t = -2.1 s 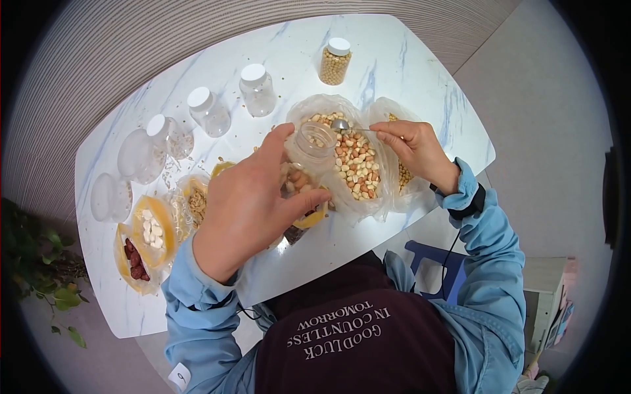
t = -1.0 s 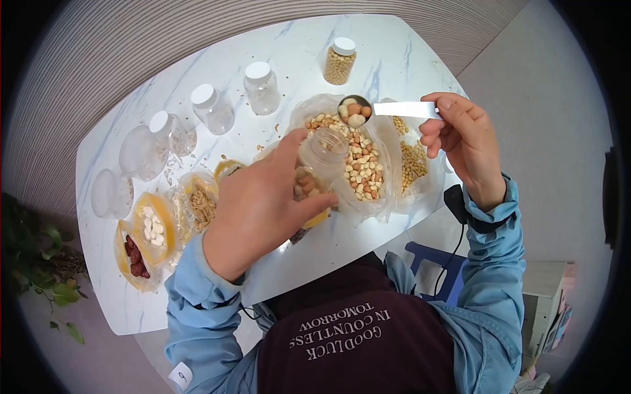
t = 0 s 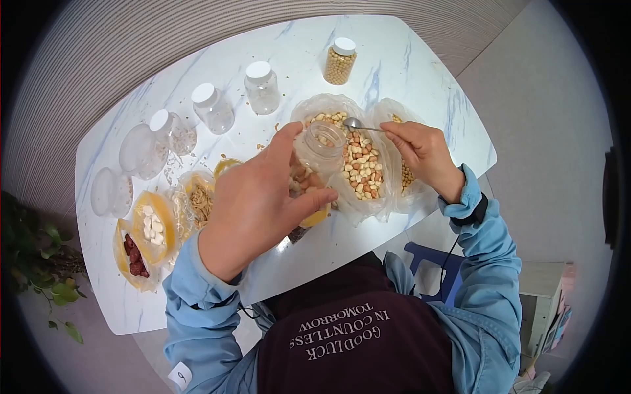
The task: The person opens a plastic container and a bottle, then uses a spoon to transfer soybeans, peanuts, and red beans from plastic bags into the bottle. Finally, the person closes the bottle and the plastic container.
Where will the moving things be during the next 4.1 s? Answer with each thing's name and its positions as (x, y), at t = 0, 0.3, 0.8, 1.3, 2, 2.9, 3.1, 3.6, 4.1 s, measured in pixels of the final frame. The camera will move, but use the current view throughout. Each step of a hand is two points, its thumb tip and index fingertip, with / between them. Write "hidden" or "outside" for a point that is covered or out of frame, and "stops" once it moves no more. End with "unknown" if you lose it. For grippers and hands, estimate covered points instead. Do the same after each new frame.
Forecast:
clear plastic jar of peanuts: (312, 163) (311, 161) (311, 160) (318, 167) (300, 153) (293, 149) stops
metal measuring spoon: (368, 128) (373, 141) (380, 137) (393, 118) (384, 115) (356, 121) (358, 118) (378, 112) (432, 124)
left hand: (326, 200)/(296, 130) (325, 199)/(294, 129) (323, 199)/(296, 130) (329, 206)/(303, 135) (312, 192)/(284, 123) (311, 188)/(273, 118) stops
right hand: (391, 136)/(385, 125) (398, 141)/(390, 137) (411, 126)/(399, 132) (443, 113)/(422, 111) (427, 130)/(417, 115) (378, 125)/(371, 114) (382, 115)/(374, 110) (409, 105)/(398, 104) (452, 138)/(448, 127)

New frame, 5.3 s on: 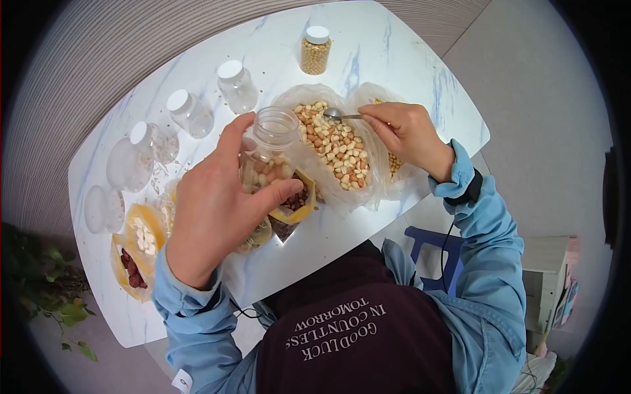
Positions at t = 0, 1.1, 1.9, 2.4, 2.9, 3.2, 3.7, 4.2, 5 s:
metal measuring spoon: (347, 116) (342, 114) (335, 117) (339, 117) (346, 109) (352, 110) (366, 111) (416, 103) (354, 131)
right hand: (370, 120)/(362, 110) (364, 105)/(358, 103) (357, 118)/(351, 112) (364, 111)/(357, 108) (371, 97)/(363, 98) (379, 97)/(371, 98) (400, 99)/(390, 100) (444, 119)/(439, 109) (382, 119)/(372, 123)

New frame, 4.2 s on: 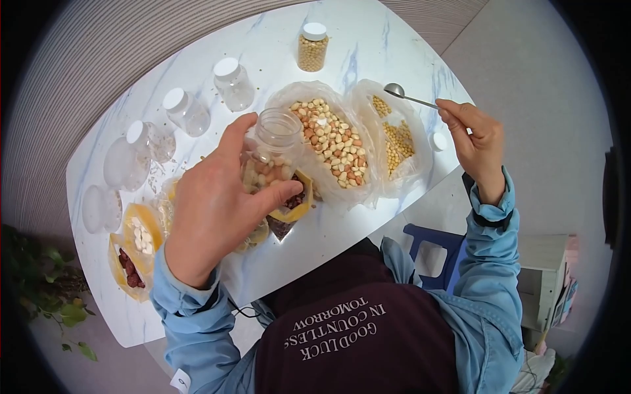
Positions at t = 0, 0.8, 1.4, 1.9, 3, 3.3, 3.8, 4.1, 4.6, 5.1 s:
clear plastic jar of peanuts: (271, 152) (273, 154) (292, 166) (296, 163) (266, 150) (275, 156) (292, 163) (288, 160) (276, 155) (275, 154)
metal measuring spoon: (414, 99) (352, 129) (376, 97) (347, 135) (349, 123) (363, 104) (354, 108) (339, 130) (337, 115) (348, 123)
right hand: (442, 116)/(438, 105) (380, 115)/(369, 120) (426, 87)/(408, 89) (407, 143)/(394, 124) (375, 109)/(366, 113) (402, 92)/(387, 95) (413, 101)/(393, 93) (405, 150)/(392, 132) (361, 118)/(354, 110) (376, 108)/(367, 111)

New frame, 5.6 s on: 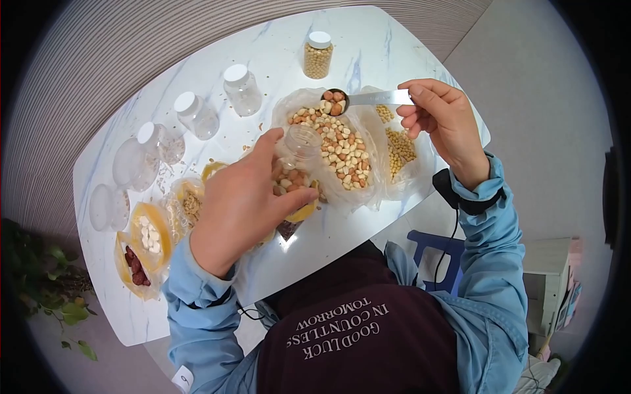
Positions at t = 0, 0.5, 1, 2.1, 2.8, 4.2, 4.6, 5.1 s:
clear plastic jar of peanuts: (295, 162) (293, 158) (273, 150) (275, 152) (285, 156) (289, 158) stops
metal measuring spoon: (367, 98) (334, 136) (331, 121) (339, 114) (365, 97) (395, 121) (396, 123) (397, 125)
left hand: (310, 198)/(276, 135) (307, 194)/(273, 133) (296, 187)/(256, 124) (295, 189)/(258, 126) (301, 194)/(268, 132) (308, 193)/(272, 131) stops
right hand: (415, 87)/(398, 89) (400, 152)/(385, 138) (359, 130)/(347, 120) (365, 100)/(356, 101) (406, 92)/(393, 90) (429, 117)/(418, 115) unknown

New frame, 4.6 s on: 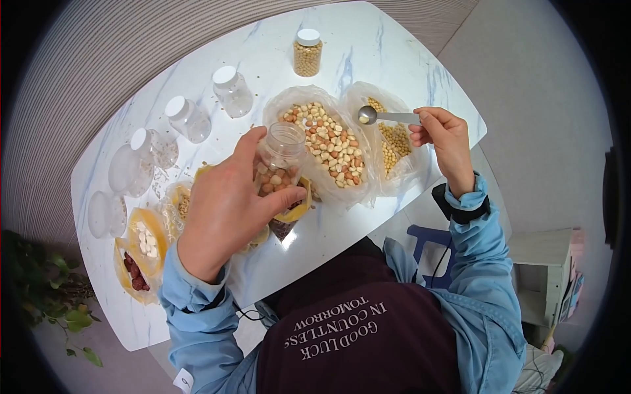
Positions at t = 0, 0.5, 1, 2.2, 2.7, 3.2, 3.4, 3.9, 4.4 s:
clear plastic jar of peanuts: (279, 161) (279, 160) (279, 161) (280, 161) (280, 162) (281, 162) (286, 164) (293, 168) (278, 145)
metal measuring spoon: (388, 118) (390, 121) (389, 120) (417, 103) (358, 135) (362, 134) (372, 120) (350, 123) (349, 112)
left hand: (296, 196)/(263, 134) (297, 194)/(261, 133) (298, 194)/(261, 133) (296, 197)/(264, 135) (296, 197)/(265, 135) (297, 197)/(264, 136) (301, 201)/(268, 139) (311, 204)/(274, 140) (301, 177)/(258, 110)

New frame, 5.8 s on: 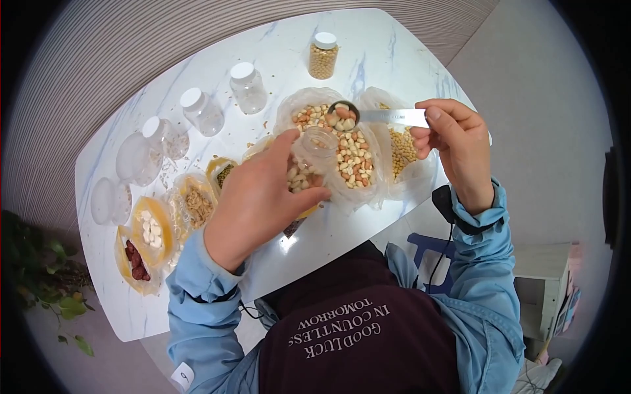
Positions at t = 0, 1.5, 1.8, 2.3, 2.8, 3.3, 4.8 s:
clear plastic jar of peanuts: (309, 163) (302, 154) (307, 160) (311, 161) (296, 152) (296, 152) (304, 154)
metal measuring spoon: (378, 116) (364, 123) (379, 107) (354, 135) (349, 120) (347, 137) (360, 117)
left hand: (320, 195)/(294, 132) (314, 188)/(287, 129) (320, 196)/(290, 134) (325, 196)/(293, 136) (307, 186)/(279, 126) (308, 187)/(279, 126) (320, 188)/(288, 129)
right hand: (431, 109)/(414, 106) (399, 115)/(388, 117) (427, 104)/(411, 103) (410, 151)/(401, 135) (373, 125)/(366, 115) (372, 127)/(364, 128) (397, 130)/(390, 116)

